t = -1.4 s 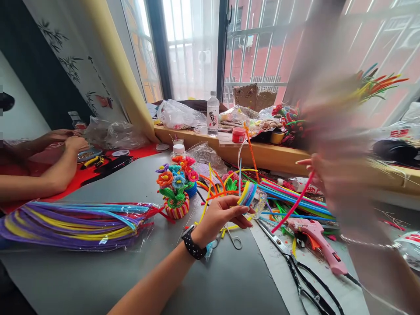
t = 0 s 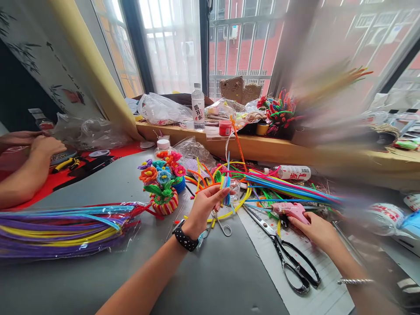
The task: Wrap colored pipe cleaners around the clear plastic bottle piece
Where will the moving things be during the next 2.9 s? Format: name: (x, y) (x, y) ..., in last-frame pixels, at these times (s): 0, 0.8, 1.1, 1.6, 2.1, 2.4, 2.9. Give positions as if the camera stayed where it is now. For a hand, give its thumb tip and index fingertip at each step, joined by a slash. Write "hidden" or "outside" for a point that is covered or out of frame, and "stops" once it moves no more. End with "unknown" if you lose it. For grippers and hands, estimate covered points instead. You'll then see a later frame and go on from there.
clear plastic bottle piece wrapped in pipe cleaners: (230, 191) (242, 214) (257, 222) (256, 218) stops
pink hot glue gun: (294, 213) (302, 210) (301, 209) (296, 209) stops
left hand: (231, 189)/(233, 193) (243, 215)/(244, 211) (256, 227)/(257, 224) (258, 230)/(258, 229) stops
right hand: (289, 216)/(300, 219) (301, 223)/(304, 210) (299, 222)/(306, 212) (295, 222)/(304, 213) stops

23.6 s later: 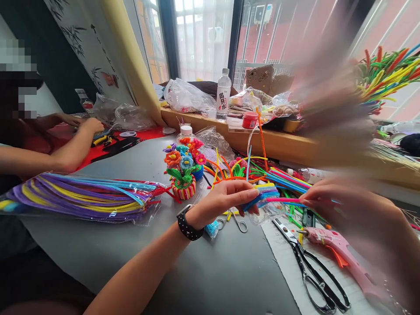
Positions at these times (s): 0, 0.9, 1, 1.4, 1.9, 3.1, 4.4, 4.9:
clear plastic bottle piece wrapped in pipe cleaners: (262, 199) (264, 203) (264, 203) (265, 204) (267, 204) (272, 222) (267, 218) (268, 218)
hot pink pipe cleaner: (295, 201) (292, 205) (292, 205) (291, 206) (292, 205) (295, 222) (285, 219) (283, 220)
left hand: (259, 193)/(258, 206) (268, 209)/(257, 214) (268, 208)/(257, 215) (267, 211)/(258, 216) (266, 212)/(258, 218) (256, 226)/(248, 235) (252, 221)/(251, 225) (254, 222)/(255, 226)
right hand: (308, 204)/(304, 202) (295, 209)/(294, 209) (293, 209)/(294, 209) (295, 209)/(293, 210) (294, 210)/(294, 210) (319, 225)/(312, 224) (297, 220)/(299, 223) (299, 224)/(298, 221)

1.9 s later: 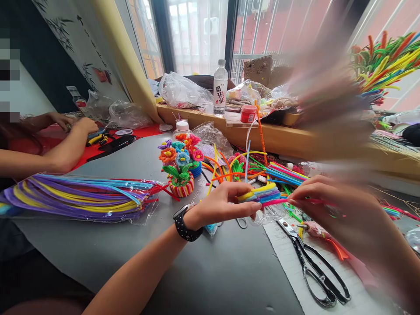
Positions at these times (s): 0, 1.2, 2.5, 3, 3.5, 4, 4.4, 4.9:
clear plastic bottle piece wrapped in pipe cleaners: (266, 200) (271, 219) (266, 215) (266, 215) (266, 216) (260, 198) stops
hot pink pipe cleaner: (291, 200) (295, 219) (284, 215) (282, 216) (282, 216) (279, 195) (278, 196) (276, 198)
left hand: (265, 209)/(257, 214) (254, 224)/(247, 233) (250, 219)/(249, 223) (252, 221)/(253, 224) (252, 218)/(252, 221) (244, 198)/(247, 206) (243, 198)/(242, 209) (244, 201)/(246, 207)
right hand: (294, 205)/(293, 205) (320, 221)/(313, 221) (297, 216)/(299, 219) (299, 220)/(298, 217) (297, 221)/(297, 216) (294, 199)/(297, 202) (292, 204)/(290, 205) (290, 204)/(289, 207)

